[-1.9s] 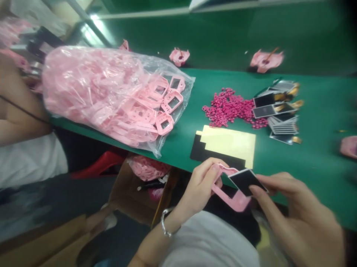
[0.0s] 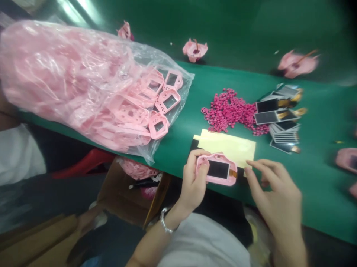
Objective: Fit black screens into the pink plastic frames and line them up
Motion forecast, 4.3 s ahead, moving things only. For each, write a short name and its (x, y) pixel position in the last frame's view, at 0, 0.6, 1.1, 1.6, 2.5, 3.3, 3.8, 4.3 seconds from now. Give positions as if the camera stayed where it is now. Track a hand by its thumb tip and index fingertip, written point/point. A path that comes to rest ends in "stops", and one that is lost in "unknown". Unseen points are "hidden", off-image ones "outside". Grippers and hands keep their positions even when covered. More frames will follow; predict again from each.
pink plastic frame: (216, 169) (221, 165) (228, 174) (229, 175) (214, 170) hidden hidden outside
black screen with ribbon cable: (218, 170) (222, 166) (229, 175) (229, 175) (214, 171) hidden hidden outside
pink plastic frame: (158, 125) (158, 125) (158, 125) (158, 125) (158, 125) (158, 125) (168, 127) (196, 160)
black adhesive pad: hidden (291, 170) (230, 172) (229, 174) (214, 170) hidden hidden outside
left hand: (208, 161)/(211, 159) (212, 159)/(216, 157) (219, 167)/(224, 164) (221, 167)/(225, 164) (200, 154)/(210, 156) (181, 138)/(181, 127) (171, 123)/(174, 123) (212, 163)/(204, 147)
right hand: (246, 171)/(243, 165) (284, 174)/(283, 177) (240, 177)/(239, 183) (236, 178)/(237, 181) (242, 162)/(241, 161) unknown

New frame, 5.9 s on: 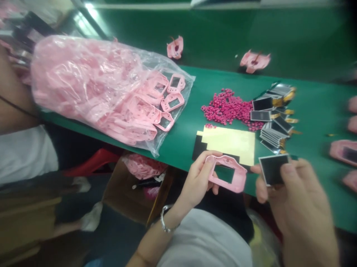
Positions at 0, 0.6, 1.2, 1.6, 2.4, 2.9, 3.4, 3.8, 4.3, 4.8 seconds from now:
pink plastic frame: (226, 173) (227, 177) (227, 165) (229, 175) (230, 184) (228, 170) (226, 171) (224, 168) (220, 158) (218, 159)
black screen with ribbon cable: (274, 169) (236, 173) (224, 180) (228, 182) (229, 184) (231, 171) (226, 173) (226, 170) (221, 160) (218, 160)
yellow backing sheet with black pads: (225, 146) (225, 146) (225, 146) (225, 146) (225, 146) (225, 146) (225, 146) (225, 146) (237, 147) (239, 148)
left hand: (215, 155)/(223, 158) (218, 158)/(228, 164) (217, 153)/(227, 157) (220, 157)/(232, 161) (225, 162)/(233, 168) (230, 158)/(226, 158) (219, 162)/(223, 162) (218, 157)/(222, 158) (214, 147)/(219, 151) (210, 148)/(216, 150)
right hand: (274, 167)/(272, 173) (241, 178)/(238, 169) (230, 189)/(223, 188) (239, 184)/(238, 183) (236, 185)/(235, 187) (236, 171)/(241, 154) (225, 163)/(223, 164) (231, 162)/(228, 161) (255, 162)/(256, 163) (266, 171)/(268, 171)

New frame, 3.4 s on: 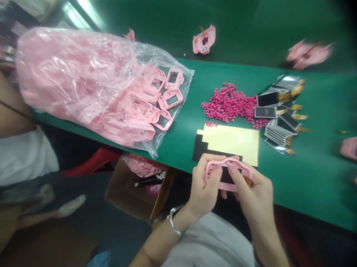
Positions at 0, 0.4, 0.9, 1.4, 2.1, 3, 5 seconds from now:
pink plastic frame: (229, 174) (227, 171) (222, 159) (220, 161) (229, 173) (215, 170) outside
black screen with ribbon cable: (229, 175) (228, 171) (223, 161) (220, 161) (228, 174) (217, 170) outside
yellow backing sheet with black pads: (228, 145) (228, 145) (240, 147) (232, 149) stops
black adhesive pad: hidden hidden hidden hidden (229, 172) (217, 170) outside
left hand: (222, 164)/(225, 164) (220, 159)/(225, 159) (215, 147)/(221, 151) (211, 149)/(218, 150) (220, 158)/(229, 159) (222, 162)/(214, 157) (165, 112)/(163, 110)
right hand: (228, 165)/(225, 165) (234, 164)/(230, 162) (260, 163)/(261, 163) (273, 174)/(274, 173) (237, 175)/(235, 180) (240, 129)/(242, 117) outside

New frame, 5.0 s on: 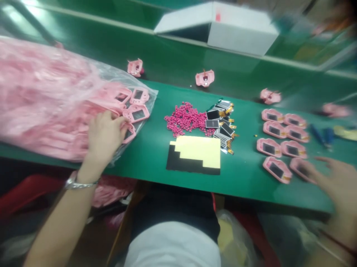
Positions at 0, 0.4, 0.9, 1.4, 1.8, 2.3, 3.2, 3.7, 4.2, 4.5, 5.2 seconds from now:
pink plastic frame: (128, 132) (146, 150) (140, 157) (135, 156) (160, 167) (160, 166) (163, 178) (180, 183) (182, 186) (184, 184) (179, 181)
black screen with ribbon cable: hidden hidden (229, 139) (203, 163) (206, 158) (212, 164) (215, 213) (199, 200) (184, 187) (184, 185) (183, 183)
left hand: (129, 125)/(127, 123) (145, 139)/(145, 136) (139, 144)/(142, 143) (158, 148)/(155, 148) (183, 162)/(178, 159) (181, 161)/(178, 161) (179, 165)/(180, 169) (175, 166)/(185, 168) (176, 167)/(189, 170) (178, 167)/(188, 171) (179, 171)/(178, 172)
right hand: (298, 158)/(311, 162) (226, 146)/(226, 132) (230, 147)/(231, 148) (203, 164)/(207, 160) (204, 158)/(208, 156) (210, 173)/(207, 172) (213, 209)/(210, 213) unknown

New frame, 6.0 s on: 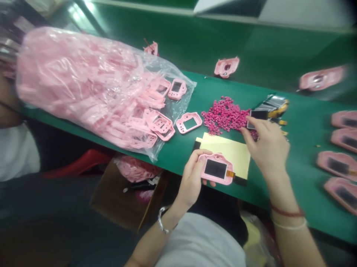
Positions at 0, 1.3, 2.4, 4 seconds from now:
pink plastic frame: (215, 168) (228, 164) (211, 155) (224, 173)
black screen with ribbon cable: (215, 169) (229, 164) (212, 156) (223, 174)
black adhesive pad: hidden hidden (234, 180) (223, 173)
left hand: (204, 154)/(211, 157) (219, 174)/(220, 160) (206, 149)/(207, 146) (214, 162)/(222, 163)
right hand: (243, 126)/(244, 120) (226, 199)/(218, 182) (231, 170)/(229, 162) (226, 173)/(227, 171)

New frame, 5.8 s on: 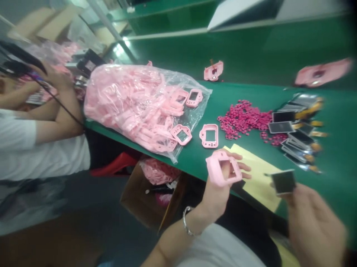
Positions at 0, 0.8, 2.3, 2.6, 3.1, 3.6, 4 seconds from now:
pink plastic frame: (224, 168) (251, 188) (249, 184) (248, 184) (246, 188) (236, 179) (235, 173)
black screen with ribbon cable: (283, 182) (250, 189) (249, 185) (249, 186) (247, 189) (238, 180) (237, 174)
left hand: (234, 155)/(233, 157) (237, 165)/(248, 171) (238, 173)/(242, 172) (237, 174)/(240, 174) (236, 176)/(237, 178) (227, 170)/(225, 168) (228, 164)/(228, 162)
right hand: (286, 187)/(279, 186) (266, 193)/(258, 189) (244, 173)/(244, 176) (244, 173)/(245, 178) (245, 179)/(244, 179) (254, 181)/(245, 171) (249, 187)/(248, 174)

